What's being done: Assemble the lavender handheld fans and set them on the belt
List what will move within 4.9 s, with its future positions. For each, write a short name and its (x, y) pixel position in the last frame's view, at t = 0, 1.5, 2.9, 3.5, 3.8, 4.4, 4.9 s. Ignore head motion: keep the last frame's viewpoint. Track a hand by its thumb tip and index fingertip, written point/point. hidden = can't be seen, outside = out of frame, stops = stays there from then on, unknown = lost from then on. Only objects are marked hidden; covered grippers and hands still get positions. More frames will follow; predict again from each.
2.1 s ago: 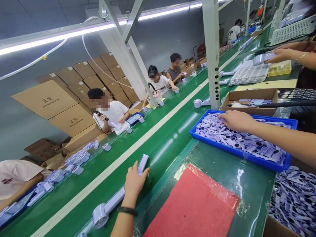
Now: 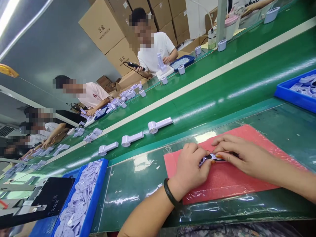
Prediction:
lavender handheld fan body: (212, 158) (233, 169) (271, 67) stops
lavender handheld fan body: (160, 124) (160, 124) (171, 121) (213, 150) (228, 159) (228, 159) (233, 165)
small lavender cover plate: (215, 157) (227, 167) hidden hidden hidden hidden hidden
small lavender cover plate: hidden hidden hidden (278, 157) (278, 153) (232, 154) (238, 161)
left hand: (211, 160)/(210, 157) (216, 177)/(223, 163) (174, 119)/(172, 117) (212, 151)/(213, 141) (226, 164)/(220, 153) (227, 156)/(227, 155) (233, 169)/(236, 162)
right hand: (219, 152)/(215, 157) (228, 167)/(214, 164) unknown

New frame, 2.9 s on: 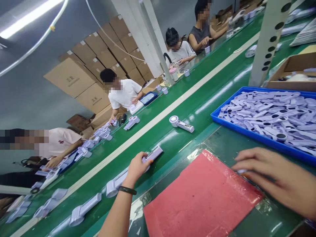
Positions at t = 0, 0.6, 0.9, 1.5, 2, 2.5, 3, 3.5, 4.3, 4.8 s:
lavender handheld fan body: (151, 157) (192, 188) (208, 193) (203, 199) (210, 207) (212, 214) (215, 216) (171, 138) (172, 135) (172, 135)
lavender handheld fan body: (118, 182) (118, 182) (118, 182) (118, 182) (118, 182) (118, 182) (118, 182) (118, 182) (138, 163) (190, 190)
small lavender cover plate: hidden (235, 188) (234, 183) (201, 198) (209, 204) (211, 210) (213, 210) hidden hidden hidden
left hand: (150, 160)/(147, 157) (184, 200)/(182, 188) (204, 208)/(195, 196) (198, 202)/(199, 199) (208, 218)/(208, 207) (209, 223)/(211, 210) (211, 225)/(213, 208) (161, 139)/(165, 137) (141, 166)/(140, 162) (190, 208)/(183, 189)

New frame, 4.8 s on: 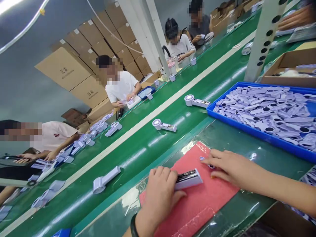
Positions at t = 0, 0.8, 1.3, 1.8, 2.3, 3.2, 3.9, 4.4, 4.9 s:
lavender handheld fan body: (184, 180) (185, 190) (186, 189) (188, 191) (194, 205) (201, 217) (154, 135) (156, 138) (156, 138)
lavender handheld fan body: (106, 179) (106, 179) (106, 179) (106, 179) (106, 179) (106, 179) (106, 179) (131, 157) (168, 175)
small lavender cover plate: (207, 162) (186, 185) (188, 186) (189, 189) (196, 199) (197, 204) hidden hidden hidden
small lavender cover plate: hidden hidden hidden hidden hidden hidden hidden (224, 143) (213, 164)
left hand: (182, 193)/(176, 177) (193, 197)/(183, 181) (186, 192)/(187, 189) (186, 193)/(187, 185) (197, 210)/(194, 198) (196, 213)/(197, 202) (146, 137)/(152, 134) (132, 160)/(129, 157) (171, 185)/(162, 171)
right hand: (213, 169)/(202, 164) (189, 183)/(186, 180) (189, 183)/(187, 187) (190, 184)/(187, 188) (199, 201)/(188, 191) (203, 205)/(193, 201) (266, 125)/(257, 123) (235, 146)/(224, 143) (219, 162)/(209, 162)

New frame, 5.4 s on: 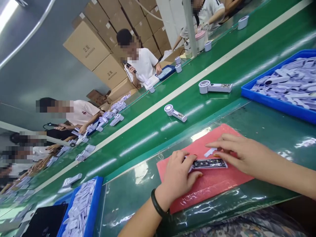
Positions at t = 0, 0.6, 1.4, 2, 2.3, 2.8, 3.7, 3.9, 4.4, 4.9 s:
lavender handheld fan body: (206, 164) (194, 167) (201, 169) (201, 164) (202, 162) (204, 163) (203, 164) (199, 163) (197, 163) (197, 166)
small lavender cover plate: (211, 151) (200, 165) (204, 167) (203, 163) (200, 163) (203, 164) (201, 164) (199, 163) (199, 160) (199, 163)
left hand: (200, 174)/(197, 158) (202, 170)/(200, 163) (201, 170)/(201, 167) (198, 165)/(196, 162) (198, 164)/(195, 161) (200, 166)/(200, 163) (206, 168)/(200, 163) (203, 168)/(200, 164) (201, 166)/(198, 161) (201, 170)/(197, 156)
right hand: (218, 150)/(207, 148) (206, 166)/(204, 165) (206, 165)/(201, 164) (205, 165)/(201, 162) (205, 164)/(199, 161) (205, 165)/(200, 163) (206, 164)/(201, 164) (205, 161)/(201, 163) (203, 158)/(201, 160) (202, 162)/(199, 161)

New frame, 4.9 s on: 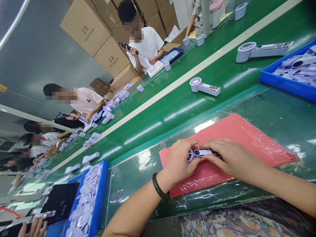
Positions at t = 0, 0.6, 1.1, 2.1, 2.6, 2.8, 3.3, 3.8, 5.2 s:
lavender handheld fan body: (201, 155) (199, 156) (207, 154) (204, 153) (210, 161) (212, 162) (211, 165) (194, 135) (181, 87)
small lavender cover plate: (202, 153) (200, 156) (207, 152) (202, 152) (211, 158) (212, 159) (209, 163) hidden hidden
left hand: (204, 159)/(201, 145) (200, 157)/(200, 143) (204, 158)/(202, 152) (202, 155)/(201, 153) (206, 168)/(208, 161) (207, 169)/(209, 160) (206, 171)/(206, 150) (183, 138)/(188, 134) unknown
right hand: (206, 152)/(202, 151) (203, 147)/(204, 152) (208, 153)/(204, 150) (205, 150)/(205, 153) (211, 160)/(202, 156) (211, 162)/(203, 157) (215, 163)/(204, 157) (246, 126)/(228, 123) (301, 64)/(291, 66)

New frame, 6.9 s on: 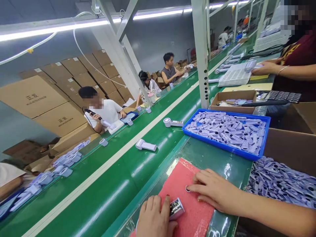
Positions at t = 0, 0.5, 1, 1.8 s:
lavender handheld fan body: (171, 211) (178, 214) (175, 220) (186, 230)
small lavender cover plate: (190, 189) (177, 196) (172, 219) (184, 228)
left hand: (171, 219)/(168, 198) (181, 231)/(168, 220) (172, 228)/(171, 221) outside/(183, 232)
right hand: (198, 194)/(189, 191) (182, 196)/(175, 191) (176, 215)/(169, 217) (188, 231)/(177, 227)

